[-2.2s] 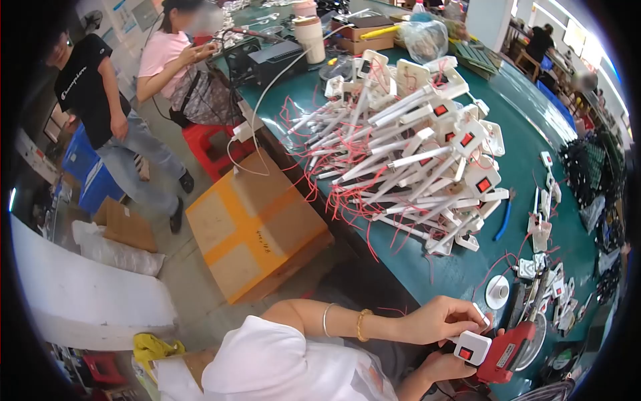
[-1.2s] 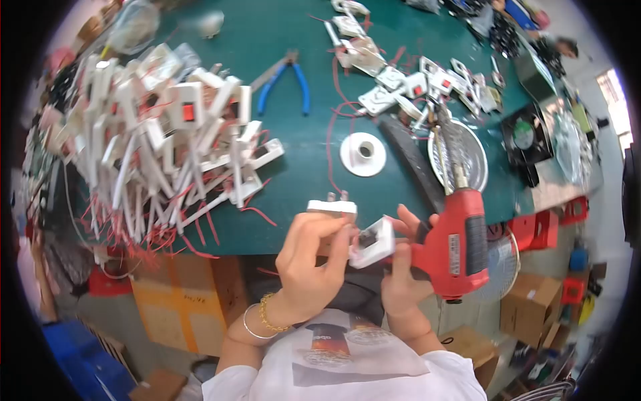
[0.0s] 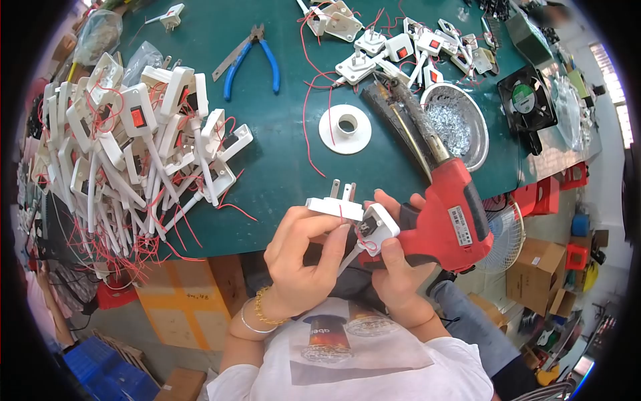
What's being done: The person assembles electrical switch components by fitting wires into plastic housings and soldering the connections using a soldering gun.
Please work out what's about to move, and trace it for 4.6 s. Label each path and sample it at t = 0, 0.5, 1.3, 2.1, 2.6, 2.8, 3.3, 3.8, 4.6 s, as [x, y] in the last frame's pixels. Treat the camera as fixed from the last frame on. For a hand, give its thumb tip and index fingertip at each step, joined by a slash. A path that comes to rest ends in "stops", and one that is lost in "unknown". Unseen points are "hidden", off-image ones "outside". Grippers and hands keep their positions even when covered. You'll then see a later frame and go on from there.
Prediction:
red soldering gun: [451, 216] [470, 211] [458, 210] [452, 200] [454, 210] [424, 230] [416, 218] [446, 216] [485, 285]
white switch housing with stem and wired plug plate: [376, 228] [396, 219] [382, 220] [363, 208] [359, 198] [358, 201] [360, 204] [349, 195] [348, 190]
left hand: [339, 227]/[335, 218] [336, 262]/[331, 257] [355, 247]/[356, 242] [352, 235]/[355, 229] [348, 227]/[349, 225] [350, 235]/[352, 230] [352, 240]/[349, 233] [339, 216]/[338, 215] [339, 211]/[337, 209]
right hand: [387, 239]/[415, 192] [409, 229]/[436, 186] [390, 235]/[420, 186] [377, 207]/[410, 169] [384, 215]/[415, 176] [363, 230]/[383, 209] [355, 234]/[366, 219] [380, 220]/[382, 206] [482, 329]/[454, 277]

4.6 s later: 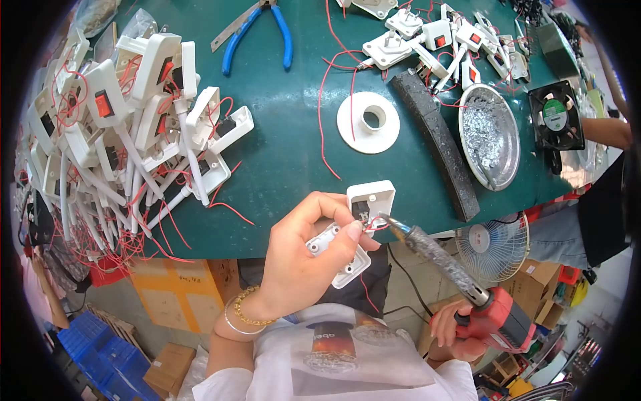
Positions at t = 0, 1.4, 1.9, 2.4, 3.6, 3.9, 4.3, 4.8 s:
red soldering gun: [496, 317] [491, 314] [491, 315] [493, 315] [506, 299] [506, 301] [508, 300] [511, 306]
white switch housing with stem and wired plug plate: [371, 204] [368, 202] [367, 202] [367, 202] [368, 205] [368, 207] [380, 224] [383, 234]
left hand: [357, 229]/[354, 226] [356, 229]/[351, 225] [356, 229]/[351, 224] [356, 228]/[350, 226] [356, 230]/[349, 226] [356, 233]/[349, 229] [368, 255]/[358, 246] [369, 261]/[361, 255]
right hand: [484, 359]/[467, 305] [468, 352]/[453, 305] [468, 351]/[453, 305] [474, 352]/[455, 310] [484, 335]/[471, 285] [485, 341]/[468, 285] [488, 339]/[473, 280] [491, 340]/[478, 287]

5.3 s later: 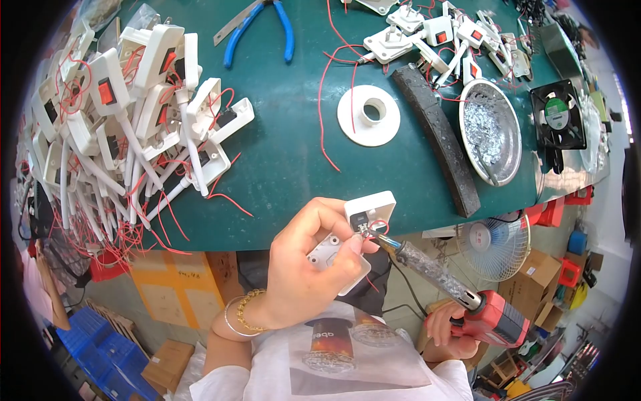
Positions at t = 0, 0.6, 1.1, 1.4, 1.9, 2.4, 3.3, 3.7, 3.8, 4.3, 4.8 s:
red soldering gun: [494, 319] [497, 317] [506, 310] [510, 305] [512, 303] [512, 292] [519, 277] [526, 283] [525, 284] [529, 271] [532, 278]
white switch housing with stem and wired plug plate: [371, 213] [371, 212] [374, 217] [377, 222] [378, 224] [308, 218] [94, 20] stops
white switch housing with stem and wired plug plate: hidden hidden hidden hidden hidden outside outside outside outside outside [365, 196]
left hand: [359, 240]/[352, 240] [358, 239]/[351, 238] [360, 246]/[353, 241] [363, 251]/[355, 245] [364, 253]/[357, 248] [236, 293]/[239, 284] unknown
right hand: [475, 352]/[453, 309] [475, 357]/[454, 308] [487, 348]/[470, 295] [490, 342]/[476, 293] [493, 336]/[480, 290] [500, 318]/[485, 277] [508, 299]/[495, 261] [511, 304]/[502, 267] [512, 303]/[503, 267] [513, 290]/[503, 254] [504, 289]/[506, 246]

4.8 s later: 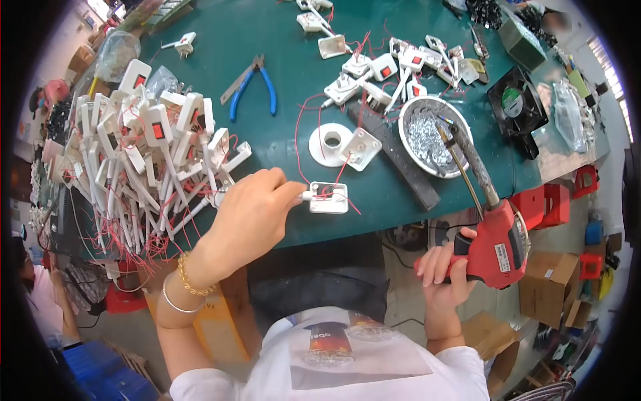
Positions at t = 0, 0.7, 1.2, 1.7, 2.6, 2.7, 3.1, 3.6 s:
red soldering gun: [497, 244] [471, 225] [404, 221] [410, 224] [402, 220] [413, 219] [400, 232] [427, 220]
white switch housing with stem and wired plug plate: [327, 197] [333, 211] [323, 232] [324, 244] [311, 260] [318, 260] [326, 273] [352, 242]
left hand: [290, 201]/[299, 188] [332, 205]/[335, 198] [317, 213]/[313, 208] [315, 218]/[304, 209] [300, 219]/[287, 207] [310, 222]/[298, 209] [324, 239]/[313, 225] [330, 251]/[322, 244]
right hand: [467, 259]/[463, 222] [417, 234]/[439, 200] [363, 227]/[383, 205] [361, 229]/[364, 204] [344, 241]/[355, 199] [352, 241]/[372, 196] [345, 241]/[352, 207] [358, 222]/[389, 194]

